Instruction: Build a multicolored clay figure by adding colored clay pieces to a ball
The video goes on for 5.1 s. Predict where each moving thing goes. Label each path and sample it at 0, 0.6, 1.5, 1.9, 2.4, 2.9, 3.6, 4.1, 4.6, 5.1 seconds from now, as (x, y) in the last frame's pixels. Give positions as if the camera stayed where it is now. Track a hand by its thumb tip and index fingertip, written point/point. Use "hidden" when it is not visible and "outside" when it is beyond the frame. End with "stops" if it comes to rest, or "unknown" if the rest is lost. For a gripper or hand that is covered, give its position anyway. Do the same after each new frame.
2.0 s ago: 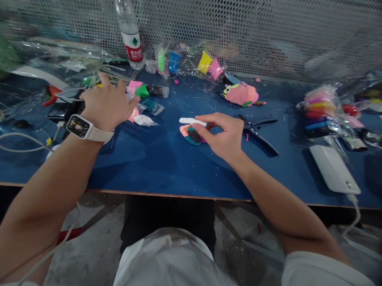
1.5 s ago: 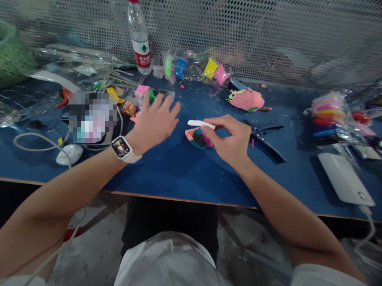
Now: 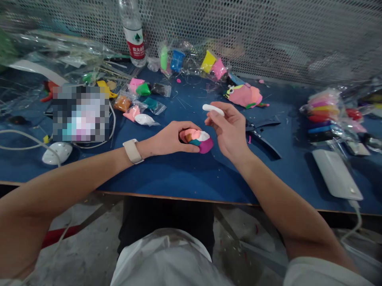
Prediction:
multicolored clay ball: (198, 140) (194, 135) (189, 136) (188, 137) (188, 137) (191, 134) (195, 135) (195, 133) (194, 135) (194, 131)
white clay strip: (213, 110) (208, 118) (200, 121) (199, 121) (200, 122) (203, 121) (199, 122) (200, 119) (196, 122) (197, 118)
left hand: (202, 152)/(202, 136) (198, 146)/(195, 125) (198, 122)/(191, 126) (199, 122)/(189, 128) (199, 122)/(189, 128) (200, 127)/(195, 125) (199, 129)/(196, 121) (198, 125)/(196, 119) (197, 117)/(191, 127) (196, 118)/(191, 124)
right hand: (209, 110)/(210, 107) (201, 118)/(201, 114) (195, 123)/(196, 120) (193, 124)/(195, 120) (192, 125)/(194, 120) (197, 122)/(197, 118) (196, 122)/(200, 120) (200, 116)/(201, 119) (195, 122)/(200, 122) (201, 115)/(201, 116)

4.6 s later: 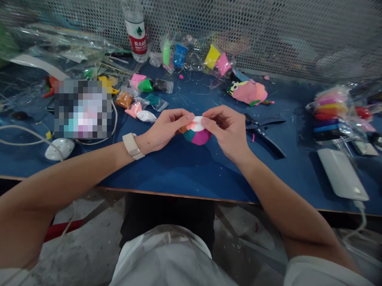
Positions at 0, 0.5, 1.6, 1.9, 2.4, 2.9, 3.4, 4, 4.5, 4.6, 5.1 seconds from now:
multicolored clay ball: (197, 132) (198, 128) (196, 121) (194, 122) (196, 130) (199, 122) (196, 130) (198, 140) stops
white clay strip: (199, 119) (200, 114) (197, 108) (197, 109) (198, 116) (196, 107) (191, 119) hidden hidden hidden hidden
left hand: (200, 114)/(193, 124) (200, 114)/(193, 121) (193, 105)/(187, 113) (194, 107)/(189, 113) (197, 110)/(195, 114) (195, 110)/(193, 113) (185, 115)/(190, 116) (186, 130)/(189, 131) (181, 146)/(191, 149) stops
right hand: (198, 119)/(203, 119) (204, 112)/(204, 113) (204, 110)/(205, 112) (202, 114)/(203, 113) (206, 112)/(201, 118) (203, 117)/(204, 106) (198, 115)/(197, 118) (196, 138)/(198, 118) (197, 164)/(186, 129) stops

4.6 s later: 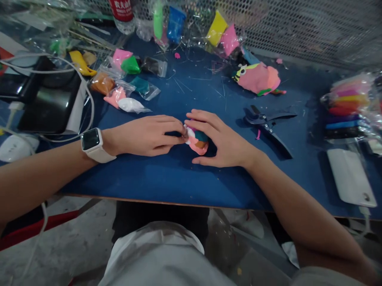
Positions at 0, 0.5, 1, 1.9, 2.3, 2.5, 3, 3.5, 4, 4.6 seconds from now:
left hand: (173, 143)/(185, 148) (172, 145)/(186, 149) (171, 146)/(184, 149) (171, 140)/(182, 143) (171, 137)/(185, 137) (172, 135)/(186, 134) (168, 133)/(187, 127) (169, 137)/(190, 129) (166, 140)/(187, 134) (170, 142)/(189, 145)
right hand: (190, 165)/(179, 124) (190, 163)/(179, 125) (190, 163)/(179, 124) (189, 163)/(180, 124) (190, 163)/(180, 124) (191, 160)/(183, 118) (194, 151)/(189, 114) (214, 132)/(206, 132) (213, 135)/(206, 139) (215, 138)/(208, 144)

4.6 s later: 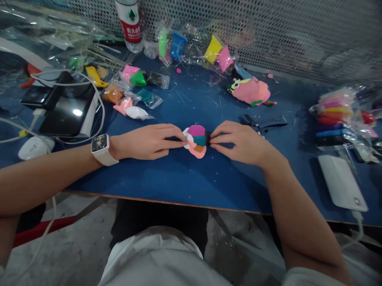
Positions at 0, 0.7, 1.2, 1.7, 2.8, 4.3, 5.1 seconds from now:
left hand: (171, 146)/(188, 150) (172, 151)/(188, 155) (173, 155)/(188, 156) (172, 155)/(190, 153) (175, 150)/(189, 147) (179, 156)/(195, 128) (166, 128)/(183, 121)
right hand: (212, 144)/(206, 149) (210, 147)/(204, 152) (208, 148)/(204, 154) (210, 147)/(204, 151) (212, 136)/(203, 137) (213, 131)/(198, 130) (189, 144)/(189, 120)

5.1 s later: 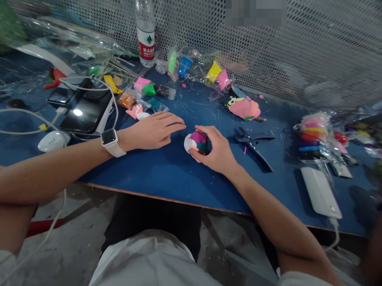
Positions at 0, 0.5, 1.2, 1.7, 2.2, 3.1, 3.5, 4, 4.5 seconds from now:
multicolored clay ball: (197, 144) (203, 151) (197, 154) (198, 150) (198, 148) stops
small bag of black clay: (166, 92) (166, 92) (166, 92) (166, 92) (166, 92) (166, 92) (166, 93) (171, 115) (176, 125)
left hand: (171, 133)/(186, 129) (168, 130)/(173, 124) (167, 130)/(172, 127) (167, 130)/(172, 126) (169, 115)/(170, 102) (172, 125)/(172, 118) (171, 121)/(172, 120) (173, 119)/(174, 108) (176, 128)/(177, 126)
right hand: (190, 149)/(192, 127) (204, 156)/(193, 144) (191, 162)/(186, 144) (192, 160)/(187, 139) (193, 157)/(188, 138) (188, 151)/(182, 130) (170, 101)/(167, 86) (179, 118)/(170, 107) (186, 121)/(183, 125)

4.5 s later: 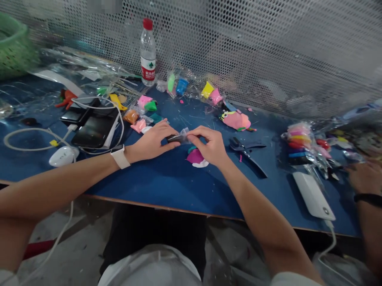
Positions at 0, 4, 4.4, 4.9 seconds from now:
small bag of black clay: (178, 137) (186, 134) stops

